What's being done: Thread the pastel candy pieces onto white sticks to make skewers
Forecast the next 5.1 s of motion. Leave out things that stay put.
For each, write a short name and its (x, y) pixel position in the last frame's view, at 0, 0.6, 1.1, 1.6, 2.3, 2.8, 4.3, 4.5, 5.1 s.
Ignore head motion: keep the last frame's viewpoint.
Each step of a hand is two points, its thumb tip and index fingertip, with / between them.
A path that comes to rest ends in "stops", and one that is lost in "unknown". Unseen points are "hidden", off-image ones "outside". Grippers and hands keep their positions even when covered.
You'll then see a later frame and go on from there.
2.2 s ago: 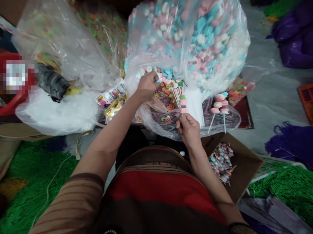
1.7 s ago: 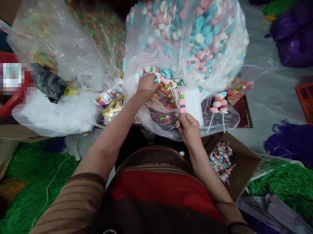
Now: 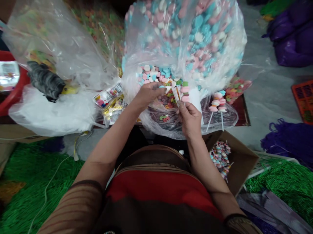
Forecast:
candy skewer with pink and green pieces: (185, 92) (185, 90) (177, 93) (176, 93) (164, 113) (165, 112) (223, 100) (219, 101) (219, 101)
blue and white marshmallow: (162, 88) (169, 109) (169, 105) (169, 106) (160, 96) (161, 98) (223, 90) stops
left hand: (164, 90)/(165, 90) (172, 106)/(170, 106) (173, 103)/(168, 103) (173, 108)/(173, 107) (161, 97)/(163, 95) (162, 101)/(163, 96) (154, 101)/(159, 94) (155, 104)/(160, 100) (154, 106)/(161, 104)
right hand: (178, 102)/(176, 103) (176, 102)/(179, 106) (174, 102)/(173, 106) (172, 102)/(173, 105) (173, 126)/(167, 127) (172, 123)/(167, 125) (222, 108)/(221, 104) (214, 106)/(213, 101) (185, 100)/(185, 99)

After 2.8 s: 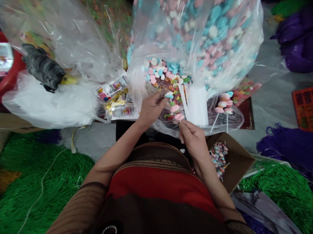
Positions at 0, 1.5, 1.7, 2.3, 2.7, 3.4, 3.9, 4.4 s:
candy skewer with pink and green pieces: (176, 110) (234, 101) (230, 102) stops
blue and white marshmallow: (169, 95) (233, 91) stops
white stick: hidden hidden hidden hidden hidden (203, 98) (195, 100) (189, 105)
left hand: (168, 98)/(169, 93) (160, 98)/(165, 91) (160, 101)/(165, 97) (158, 103)/(165, 101) (159, 103)/(166, 101) (158, 103)/(165, 101) (176, 108)/(181, 102) (176, 105)/(178, 105)
right hand: (177, 122)/(171, 124) (229, 109)/(228, 105) (221, 107)/(219, 102) (191, 99)/(191, 97) (192, 97)/(191, 97) (200, 89)/(200, 94) (207, 92)/(210, 97) (200, 101)/(198, 98)

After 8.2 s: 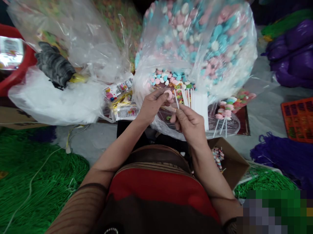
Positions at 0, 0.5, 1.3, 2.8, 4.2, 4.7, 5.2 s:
white stick: (178, 107) (176, 113) (182, 114) (179, 107) (178, 116) (180, 118) (187, 116)
pink marshmallow: (168, 94) (170, 96) (183, 115) (180, 108) (179, 118) (180, 119) (187, 119)
green gummy ring: hidden hidden hidden (171, 90) (170, 101) (175, 107) (186, 115)
left hand: (170, 91)/(170, 91) (171, 95)/(171, 93) (177, 116)/(185, 112) (175, 89)/(172, 89) (171, 98)/(173, 94) (177, 104)/(176, 102) (186, 114)/(186, 116)
right hand: (176, 109)/(170, 101) (173, 113)/(167, 109) (180, 116)/(180, 125) (178, 112)/(173, 117) (179, 123)/(174, 127) (180, 125)/(174, 129) (185, 123)/(181, 129)

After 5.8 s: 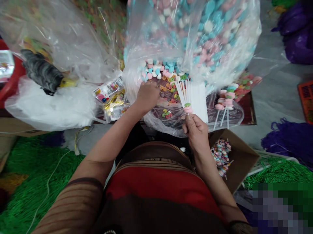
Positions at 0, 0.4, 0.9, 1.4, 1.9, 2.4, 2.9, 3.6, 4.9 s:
white stick: (187, 107) (177, 107) (175, 108) (182, 106) (181, 102) (180, 102) (181, 103) (184, 86) (179, 90)
pink marshmallow: (188, 110) (178, 111) (176, 111) (183, 107) (182, 104) (181, 105) (181, 105) (184, 89) (180, 92)
green gummy ring: (187, 105) (177, 105) (174, 105) (182, 104) (181, 101) (180, 102) (180, 102) (184, 84) (179, 87)
orange gummy ring: hidden (167, 86) (169, 92) (181, 102) (181, 99) (180, 100) (180, 100) (184, 81) (179, 85)
left hand: (160, 93)/(158, 96) (165, 86)/(162, 87) (170, 91)/(164, 92) (171, 99)/(178, 100) (147, 73)/(150, 72) (150, 75)/(152, 73) (153, 77)/(152, 74) (175, 97)/(175, 91) (175, 100)/(171, 98)
right hand: (187, 115)/(182, 120) (178, 115)/(173, 121) (174, 115)/(172, 121) (180, 109)/(177, 117) (180, 107)/(174, 112) (180, 108)/(174, 113) (179, 108)/(174, 113) (177, 94)/(175, 96) (172, 99)/(171, 98)

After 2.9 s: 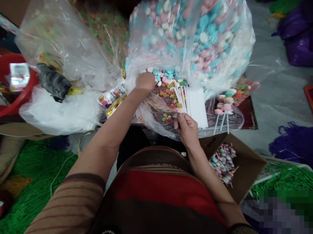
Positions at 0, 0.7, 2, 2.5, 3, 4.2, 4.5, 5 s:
white stick: (180, 108) (182, 92) (178, 96) (171, 112) (171, 113) (183, 109) (187, 109) (176, 111)
pink marshmallow: (180, 110) (182, 95) (178, 98) (173, 116) (173, 116) (183, 110) (187, 110) (178, 113)
green gummy ring: (179, 107) (182, 90) (177, 93) (170, 111) (170, 112) (182, 107) (186, 107) (176, 110)
orange gummy ring: (179, 105) (182, 88) (177, 91) (169, 109) (169, 110) (181, 106) (186, 105) (175, 109)
pink and white marshmallow: hidden (172, 101) (170, 104) (160, 96) (162, 98) (180, 102) (185, 101) (174, 106)
left hand: (153, 83)/(153, 81) (173, 103)/(174, 97) (173, 106)/(170, 103) (160, 93)/(161, 92) (163, 98)/(162, 93) (166, 97)/(170, 94) (162, 94)/(164, 95) (167, 91)/(161, 91)
right hand: (178, 113)/(173, 118) (175, 100)/(174, 101) (170, 105)/(170, 103) (173, 123)/(167, 119) (172, 124)/(166, 122) (183, 112)/(179, 118) (189, 112)/(184, 118) (178, 117)/(176, 121)

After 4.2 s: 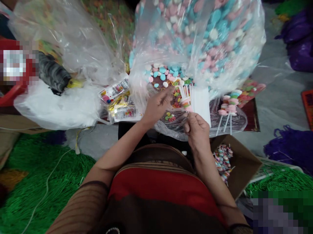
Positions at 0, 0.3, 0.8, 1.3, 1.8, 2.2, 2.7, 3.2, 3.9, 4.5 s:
white stick: (188, 108) (192, 108) (181, 110) (181, 112) (188, 111) (200, 109) (195, 111) (183, 111) (182, 113) (193, 111)
pink marshmallow: (188, 109) (193, 109) (182, 112) (182, 114) (189, 113) (200, 111) (196, 113) (185, 115) (183, 115) (193, 113)
green gummy ring: (187, 106) (192, 106) (180, 109) (180, 110) (188, 110) (199, 107) (195, 110) (182, 111) (182, 111) (192, 110)
orange gummy ring: (187, 105) (191, 104) (180, 108) (180, 109) (187, 108) (199, 105) (194, 108) (182, 109) (181, 110) (192, 108)
pink and white marshmallow: (186, 101) (191, 100) (178, 104) (178, 106) (187, 105) (198, 101) (193, 104) (180, 106) (179, 106) (192, 104)
small gummy ring: hidden hidden (170, 88) (173, 93) (186, 101) (199, 97) (193, 100) (179, 102) (178, 102) (192, 100)
orange gummy ring: hidden hidden hidden hidden hidden hidden (167, 86) (171, 89) (177, 98) (192, 98)
left hand: (171, 95)/(175, 92) (165, 92)/(167, 93) (171, 89)/(166, 89) (173, 95)/(169, 94) (178, 104)/(187, 101) (168, 88)/(170, 89) (167, 88)/(168, 89) (173, 92)/(170, 91) (177, 89)/(175, 96) (155, 85)/(156, 87)
right hand: (189, 111)/(183, 117) (195, 111)/(189, 117) (183, 116)/(180, 120) (183, 117)/(179, 123) (190, 115)/(187, 120) (200, 114)/(194, 117) (196, 116)/(189, 120) (185, 118)/(181, 122) (184, 119)/(180, 122) (190, 114)/(187, 119)

